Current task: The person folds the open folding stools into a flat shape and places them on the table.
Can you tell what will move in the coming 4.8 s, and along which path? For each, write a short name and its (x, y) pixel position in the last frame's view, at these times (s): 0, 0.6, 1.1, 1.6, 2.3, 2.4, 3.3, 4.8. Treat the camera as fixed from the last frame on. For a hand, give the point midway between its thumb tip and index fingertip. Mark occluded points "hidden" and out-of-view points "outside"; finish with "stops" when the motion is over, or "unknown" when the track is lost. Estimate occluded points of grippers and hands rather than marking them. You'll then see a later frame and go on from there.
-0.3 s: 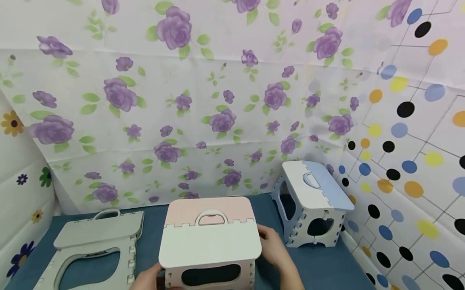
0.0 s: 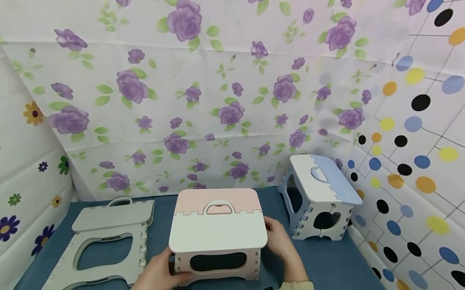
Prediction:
pink and white folding stool: (218, 233) (218, 232) (218, 232) (218, 232) (215, 222) stops
right hand: (253, 220) (251, 220) (254, 245) (250, 259) (242, 250) stops

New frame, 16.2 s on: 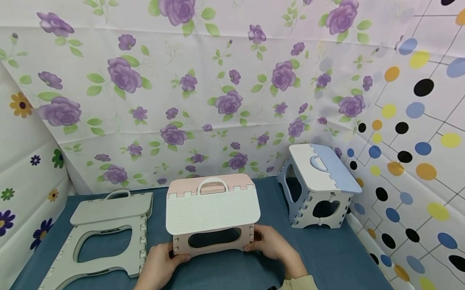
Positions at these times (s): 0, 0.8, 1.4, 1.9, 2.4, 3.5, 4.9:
left hand: (188, 249) (188, 249) (188, 249) (188, 249) (189, 250) (189, 249) (183, 238)

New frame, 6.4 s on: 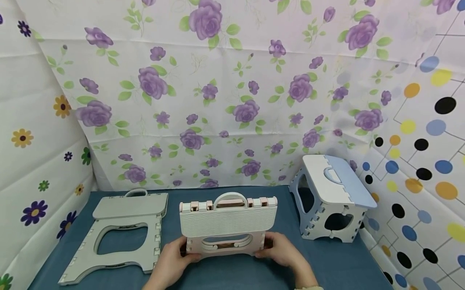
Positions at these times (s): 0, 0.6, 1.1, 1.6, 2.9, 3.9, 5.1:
pink and white folding stool: (227, 226) (220, 218) (216, 215) (215, 218) (211, 221) (209, 226) (207, 223)
left hand: (200, 244) (196, 241) (192, 239) (189, 242) (182, 235) (184, 240) (185, 243)
right hand: (250, 245) (247, 237) (245, 238) (244, 244) (240, 240) (238, 241) (235, 243)

